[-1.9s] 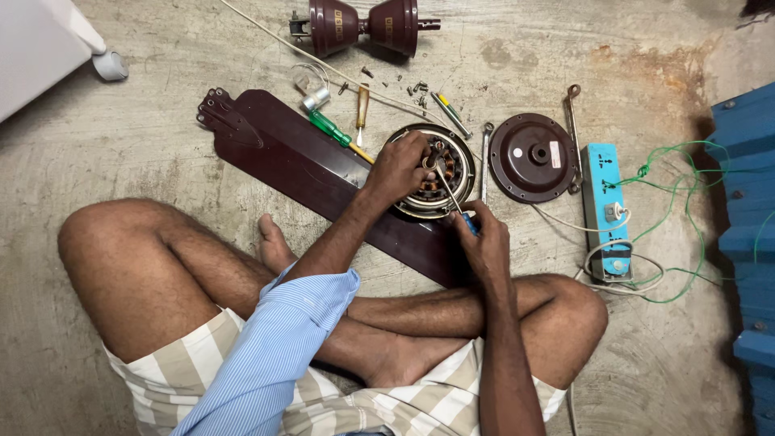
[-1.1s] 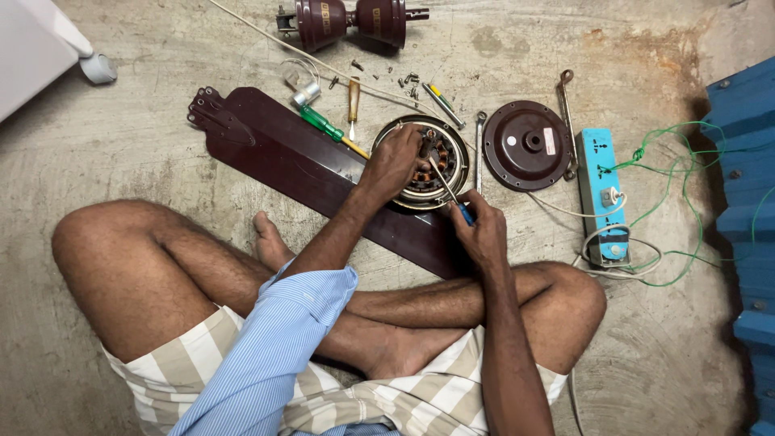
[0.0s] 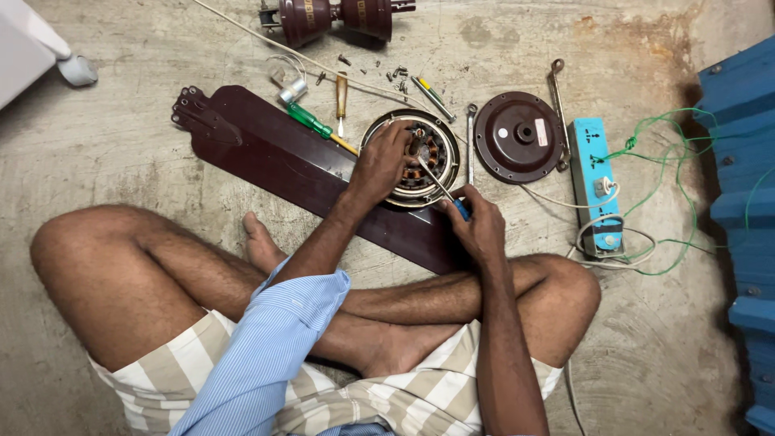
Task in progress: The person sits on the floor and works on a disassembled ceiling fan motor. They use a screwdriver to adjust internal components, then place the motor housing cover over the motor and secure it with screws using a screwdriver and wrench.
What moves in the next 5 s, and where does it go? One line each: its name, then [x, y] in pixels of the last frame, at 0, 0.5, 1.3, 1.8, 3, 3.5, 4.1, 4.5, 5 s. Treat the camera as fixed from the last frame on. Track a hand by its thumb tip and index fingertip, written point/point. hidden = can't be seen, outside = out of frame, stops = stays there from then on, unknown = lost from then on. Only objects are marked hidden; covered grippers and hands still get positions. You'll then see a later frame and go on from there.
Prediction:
blue-handled screwdriver: [453, 200] [453, 200] [474, 207] [480, 210] [489, 193] [477, 202] [478, 198] [479, 195] [473, 193]
left hand: [403, 151]/[408, 135] [405, 157]/[410, 138] [401, 157]/[412, 131] [432, 183]/[418, 126] [428, 180]/[420, 127] [428, 182]/[423, 134] [424, 185]/[433, 130] [416, 166]/[416, 139] [401, 151]/[413, 131]
right hand: [443, 203]/[454, 200] [443, 203]/[453, 200] [465, 214]/[473, 204] [473, 219]/[480, 209] [487, 197]/[489, 185] [479, 202]/[483, 197] [488, 200]/[492, 198] [488, 196]/[492, 195] [481, 191]/[484, 192]

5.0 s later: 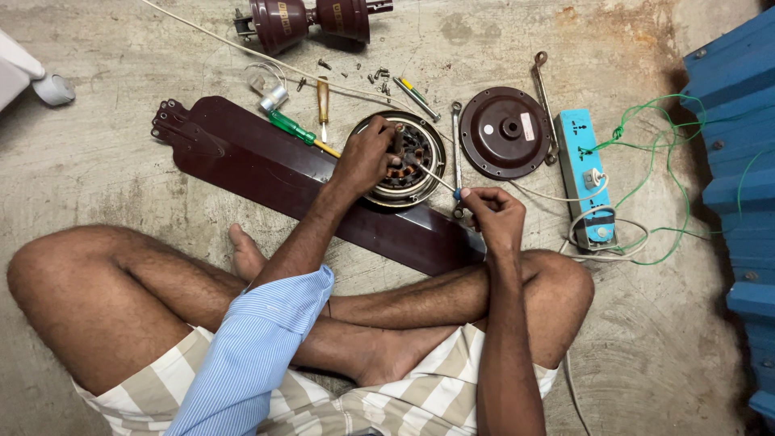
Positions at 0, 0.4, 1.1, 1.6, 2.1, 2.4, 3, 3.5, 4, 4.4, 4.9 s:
blue-handled screwdriver: [458, 193] [460, 189] [475, 181] [474, 183] [475, 185] [475, 185] [472, 194] stops
left hand: [385, 155]/[396, 134] [394, 160]/[399, 129] [401, 165]/[394, 145] [403, 168]/[399, 128] [415, 141]/[411, 134] [416, 142]/[405, 134] [409, 208]/[411, 206] [357, 191]/[354, 187] [369, 202]/[360, 167] [371, 203]/[363, 181] [359, 191]/[342, 151]
right hand: [465, 191]/[469, 191] [469, 189]/[473, 191] [484, 186]/[486, 186] [480, 186]/[487, 184] [480, 188]/[489, 180] [480, 187]/[489, 179] [415, 204]/[408, 199] [439, 193]/[436, 191] [424, 200]/[450, 177] [433, 182]/[445, 166] [454, 182]/[455, 174]

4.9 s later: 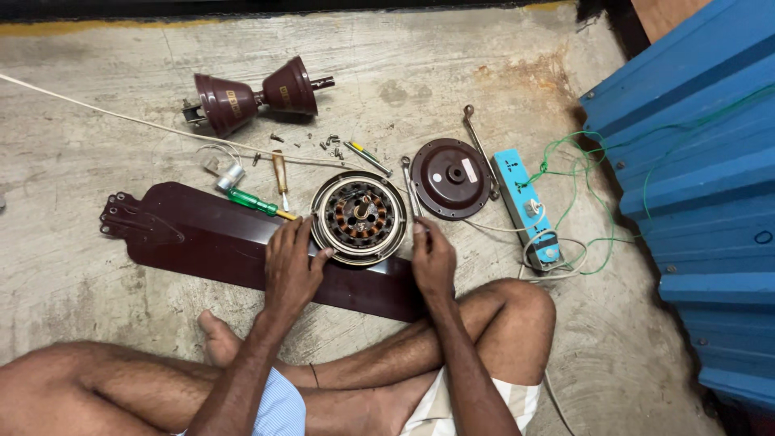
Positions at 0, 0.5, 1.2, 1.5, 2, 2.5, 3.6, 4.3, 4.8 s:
round maroon motor cover: [451, 178] [451, 178] [451, 178] [454, 180] [459, 172] [492, 185] [416, 202] [362, 209] [362, 206]
left hand: [331, 252]/[309, 217] [338, 259]/[313, 219] [332, 265]/[309, 220] [333, 267]/[311, 222] [334, 263]/[314, 219] [332, 263]/[310, 216] [311, 231]/[310, 216] [295, 222]/[314, 223] [296, 221]/[312, 225]
right hand: [418, 230]/[417, 222] [417, 235]/[436, 207] [446, 213]/[451, 203] [456, 185]/[477, 165] [458, 173]/[475, 159] [499, 201]/[481, 187] [434, 215]/[432, 182] [381, 221]/[353, 193] [381, 214]/[353, 190]

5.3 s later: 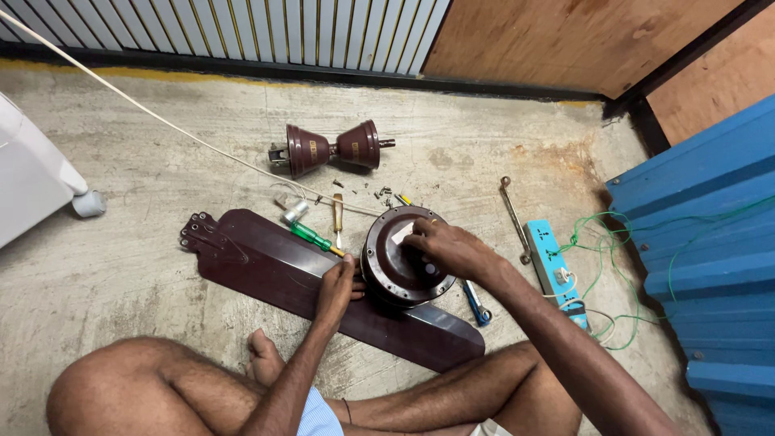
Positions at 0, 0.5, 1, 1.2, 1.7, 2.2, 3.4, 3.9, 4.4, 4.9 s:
silver ring wrench: [475, 299] [475, 299] [475, 299] [475, 299] [475, 299] [475, 299] [498, 264] [484, 281] [508, 272] [509, 263]
left hand: [348, 257]/[354, 261] [352, 260]/[355, 263] [354, 261]/[360, 262] [348, 255]/[358, 261] [360, 264]/[354, 259] [361, 265]/[351, 260] [390, 261]/[379, 223] [384, 263]/[363, 220] [389, 264]/[366, 218] [365, 250]/[359, 221]
right hand: [423, 256]/[405, 238] [430, 252]/[422, 225] [425, 274]/[437, 243] [417, 333]/[407, 342] [456, 265]/[458, 255] [450, 271]/[455, 258] [484, 288]/[480, 293] [463, 321]/[464, 310] [477, 318]/[479, 307] [477, 318]/[477, 308]

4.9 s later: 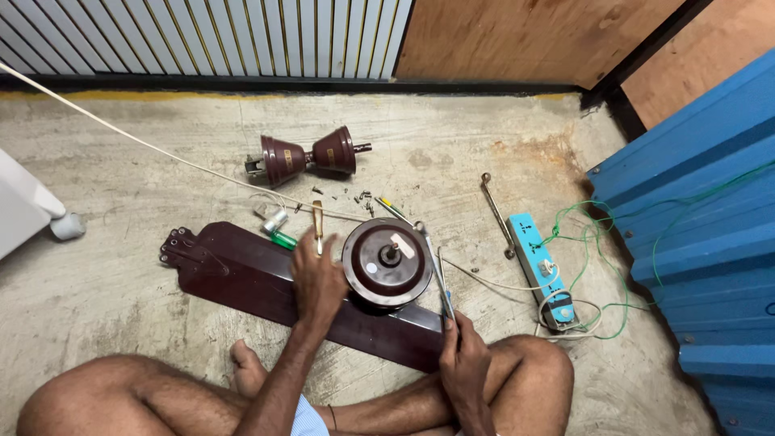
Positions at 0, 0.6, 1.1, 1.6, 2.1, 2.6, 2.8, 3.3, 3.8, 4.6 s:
silver ring wrench: [436, 271] [427, 265] [440, 256] [427, 263] [421, 268] [417, 276] [404, 282] [434, 269] [463, 283] [457, 268]
left hand: [339, 261]/[331, 232] [366, 289]/[344, 246] [377, 302]/[351, 248] [372, 290]/[351, 251] [360, 288]/[338, 256] [345, 272]/[336, 259] [340, 265]/[332, 262] [348, 267]/[340, 274] [365, 276]/[340, 259] [339, 262]/[338, 255]
right hand: [451, 323]/[451, 313] [432, 320]/[421, 322] [438, 314]/[426, 322] [426, 316]/[417, 327] [422, 318]/[413, 327] [419, 317]/[411, 327] [413, 318]/[404, 328] [439, 309]/[426, 318] [460, 306]/[450, 310] [379, 275]/[387, 254]

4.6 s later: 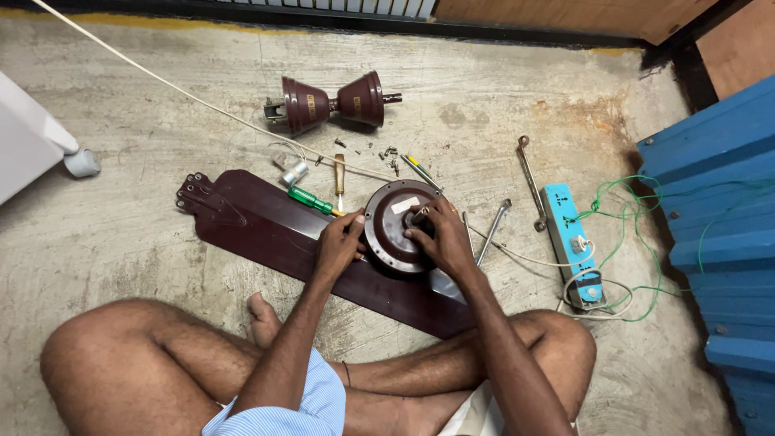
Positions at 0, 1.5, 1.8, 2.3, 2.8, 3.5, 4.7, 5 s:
silver ring wrench: [492, 234] [492, 234] [492, 234] [492, 234] [492, 234] [511, 214] [429, 225] [429, 223]
left hand: [363, 218]/[362, 210] [369, 225]/[360, 238] [372, 224]/[359, 242] [368, 218]/[362, 248] [376, 223]/[364, 239] [373, 217]/[362, 222] [374, 222]/[362, 232] [377, 224]/[361, 230]
right hand: [406, 235]/[416, 214] [401, 237]/[425, 219] [395, 228]/[431, 207] [403, 229]/[427, 215] [416, 232]/[436, 231] [499, 252]/[498, 254] [431, 262]/[437, 240] [432, 264]/[439, 242]

